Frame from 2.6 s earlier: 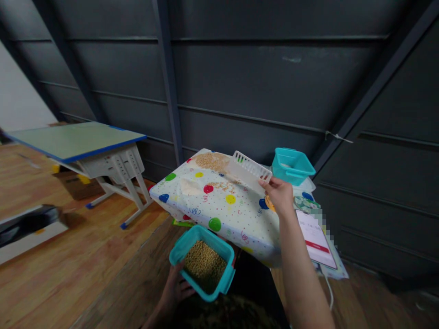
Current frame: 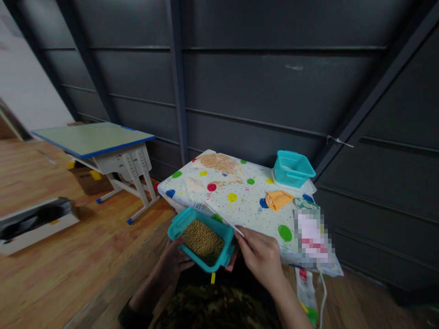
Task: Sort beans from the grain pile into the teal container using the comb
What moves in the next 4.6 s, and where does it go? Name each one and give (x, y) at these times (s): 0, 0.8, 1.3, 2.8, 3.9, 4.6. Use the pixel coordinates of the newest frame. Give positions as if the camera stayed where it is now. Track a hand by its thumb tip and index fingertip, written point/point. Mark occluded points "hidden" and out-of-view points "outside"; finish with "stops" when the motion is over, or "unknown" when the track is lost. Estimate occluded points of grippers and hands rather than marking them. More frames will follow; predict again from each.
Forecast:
white slotted plastic comb: (224, 219) (226, 177) (226, 177) (230, 192) (232, 214) (230, 221)
right hand: (240, 234)/(230, 228) (237, 181)/(237, 185) (236, 181)/(238, 187) (244, 196)/(244, 201) (242, 233)/(237, 228) (243, 244)/(234, 238)

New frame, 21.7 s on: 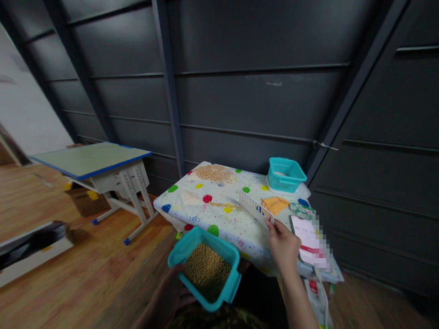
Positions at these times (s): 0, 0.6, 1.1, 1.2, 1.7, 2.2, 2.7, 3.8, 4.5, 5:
white slotted plastic comb: (256, 208) (243, 218) (234, 224) (234, 220) (225, 217) (223, 226) (240, 202) (230, 201) (226, 201) (223, 202)
right hand: (270, 218)/(267, 221) (259, 232)/(254, 229) (251, 238)/(244, 235) (250, 236)/(243, 233) (243, 230)/(237, 229) (240, 238)/(235, 238) (253, 210)/(252, 217) (244, 206)/(247, 216) (238, 205)/(240, 217) (234, 207)/(238, 219)

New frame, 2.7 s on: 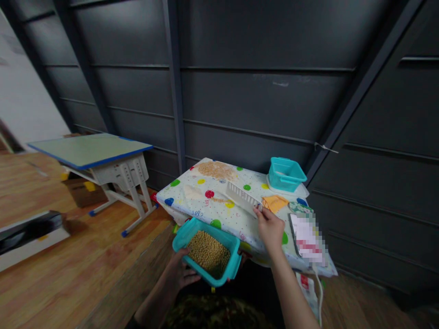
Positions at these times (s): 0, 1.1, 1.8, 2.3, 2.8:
white slotted plastic comb: (242, 198) (233, 198) (229, 197) (226, 198) (225, 199)
right hand: (256, 207)/(253, 213) (247, 203)/(249, 213) (241, 201)/(242, 213) (237, 203)/(240, 215) (237, 204)/(236, 214)

